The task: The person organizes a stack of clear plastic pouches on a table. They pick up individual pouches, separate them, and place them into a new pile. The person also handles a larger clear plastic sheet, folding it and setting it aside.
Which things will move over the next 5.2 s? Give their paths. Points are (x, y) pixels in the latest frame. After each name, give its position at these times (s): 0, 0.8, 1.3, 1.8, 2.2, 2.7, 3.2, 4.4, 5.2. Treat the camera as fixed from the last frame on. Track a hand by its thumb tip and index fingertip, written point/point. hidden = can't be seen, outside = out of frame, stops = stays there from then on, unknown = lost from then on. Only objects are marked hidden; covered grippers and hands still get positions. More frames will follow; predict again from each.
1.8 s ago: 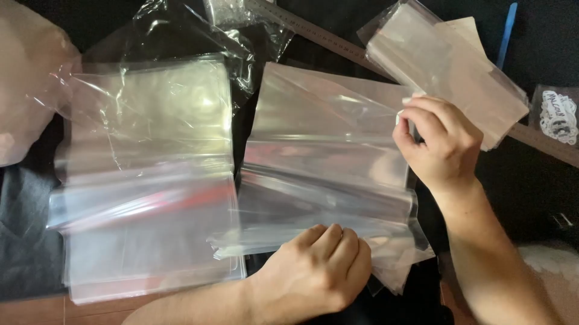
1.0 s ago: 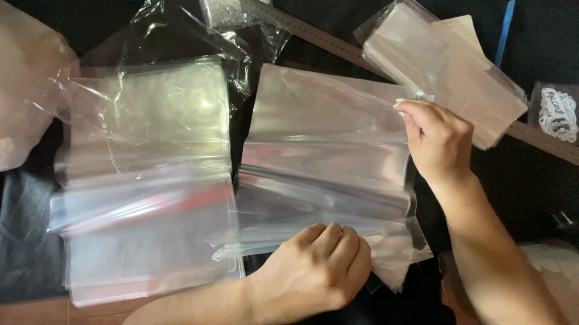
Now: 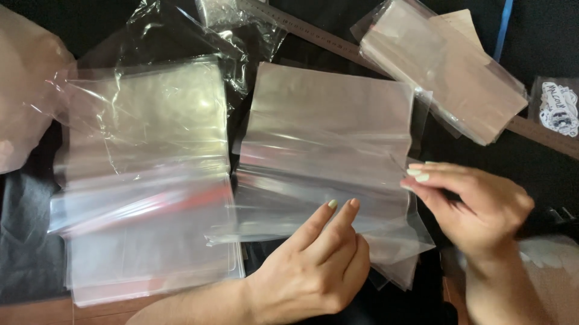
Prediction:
left hand: (354, 252)/(356, 243) (361, 256)/(359, 243) (365, 261)/(364, 242) (359, 247)/(361, 234) (362, 244)/(360, 236) (360, 239)/(358, 234) (366, 295)/(381, 276) (350, 244)/(348, 242) (353, 221)/(350, 228)
right hand: (403, 177)/(415, 178) (418, 224)/(409, 216) (390, 236)/(423, 231) (420, 215)/(423, 209) (438, 201)/(459, 172) (449, 212)/(453, 203) (394, 123)/(400, 87) (399, 113)/(418, 105) (426, 153)/(431, 147)

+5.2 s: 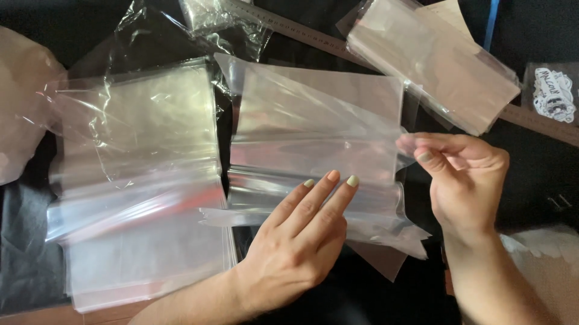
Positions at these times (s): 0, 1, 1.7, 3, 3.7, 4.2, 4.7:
left hand: (342, 220)/(339, 227) (346, 285)/(332, 271) (336, 269)/(336, 255) (337, 288)/(344, 256) (326, 241)/(329, 235) (340, 284)/(363, 243) (344, 251)/(345, 234)
right hand: (416, 147)/(420, 141) (384, 122)/(391, 84) (381, 110)/(383, 88) (375, 113)/(394, 79) (377, 144)/(406, 122) (385, 248)/(376, 241) (378, 116)/(392, 84)

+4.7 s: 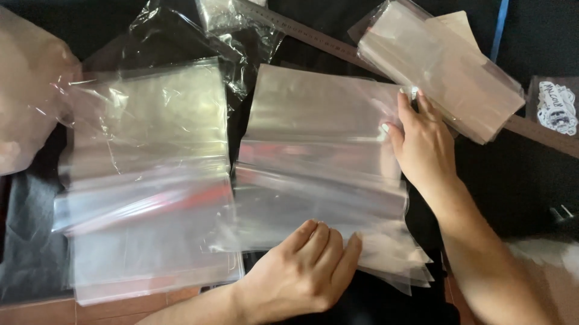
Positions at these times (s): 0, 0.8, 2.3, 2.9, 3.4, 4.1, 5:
left hand: (353, 254)/(354, 237) (339, 218)/(334, 218) (346, 215)/(342, 214) (345, 276)/(341, 257) (338, 240)/(342, 231) (328, 231)/(332, 235) (348, 270)/(358, 235)
right hand: (386, 124)/(402, 92) (383, 121)/(401, 89) (405, 143)/(415, 137) (379, 129)/(401, 83) (376, 124)/(385, 101) (405, 108)/(439, 76) (407, 275)/(402, 256)

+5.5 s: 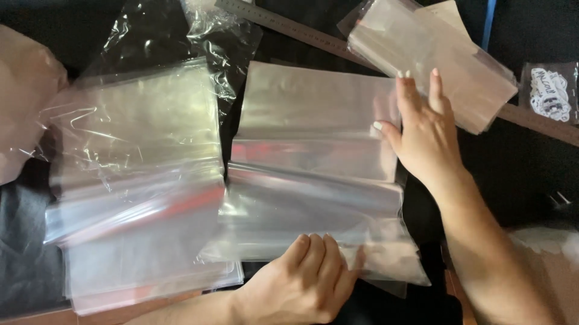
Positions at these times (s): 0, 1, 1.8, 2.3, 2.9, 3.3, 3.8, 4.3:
left hand: (341, 272)/(363, 249) (331, 255)/(337, 244) (332, 275)/(333, 259) (344, 276)/(330, 268) (342, 281)/(341, 262) (338, 282)/(336, 266) (337, 289)/(371, 271) (335, 264)/(334, 252)
right hand: (377, 126)/(402, 76) (385, 254)/(384, 248) (384, 123)/(392, 85) (379, 114)/(383, 96) (378, 253)/(355, 237) (351, 178)/(348, 157) (374, 112)/(386, 76) (373, 168)/(371, 154)

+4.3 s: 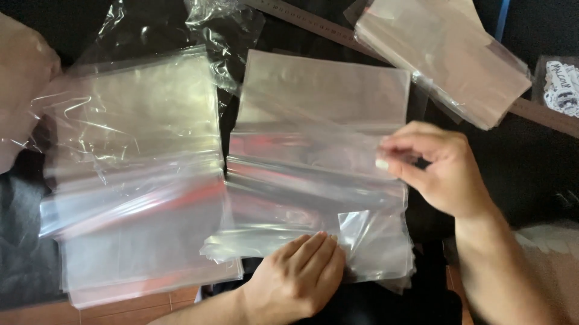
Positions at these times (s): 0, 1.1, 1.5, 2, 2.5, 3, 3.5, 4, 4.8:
stack of clear plastic pouches: (317, 168) (316, 155) (321, 159) (321, 161) (318, 165) (318, 164) (321, 159) (322, 158) (317, 164)
left hand: (339, 264)/(339, 252) (311, 221)/(366, 181) (356, 216)/(350, 218) (349, 218)/(366, 186) (361, 249)/(398, 237) (351, 238)/(343, 235) (352, 220)/(345, 213) (350, 209)/(345, 212) (348, 235)/(349, 228)
right hand: (380, 165)/(379, 150) (391, 111)/(394, 80) (391, 142)/(394, 136) (387, 203)/(397, 168) (384, 113)/(404, 73) (385, 107)/(400, 81) (396, 95)/(400, 88) (401, 134)/(407, 127) (384, 115)/(387, 86)

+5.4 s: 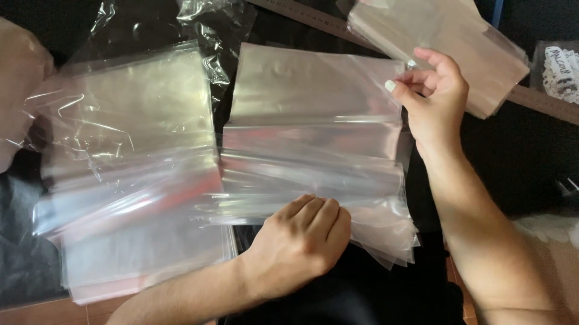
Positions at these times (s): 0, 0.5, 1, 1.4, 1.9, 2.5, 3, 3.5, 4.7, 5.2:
stack of clear plastic pouches: (313, 152) (312, 152) (312, 152) (313, 151) (315, 152) (317, 154) (314, 165) stops
bundle of clear plastic sheets: hidden hidden hidden hidden hidden hidden hidden hidden (372, 101) (520, 66)
left hand: (332, 209)/(334, 219) (328, 204)/(331, 222) (332, 206)/(332, 219) (336, 207)/(331, 220) (342, 209)/(349, 188) (343, 207)/(352, 198) (346, 250)/(345, 249) (337, 253)/(344, 256) (339, 258)/(339, 269) (339, 257)/(340, 263)
right hand: (390, 84)/(415, 53) (393, 78)/(394, 72) (387, 81)/(396, 74) (387, 113)/(407, 97) (410, 194)/(430, 186) (399, 252)/(398, 241) (410, 150)/(397, 144) (366, 195)/(362, 184) (437, 122)/(432, 113) (538, 101)/(549, 91)

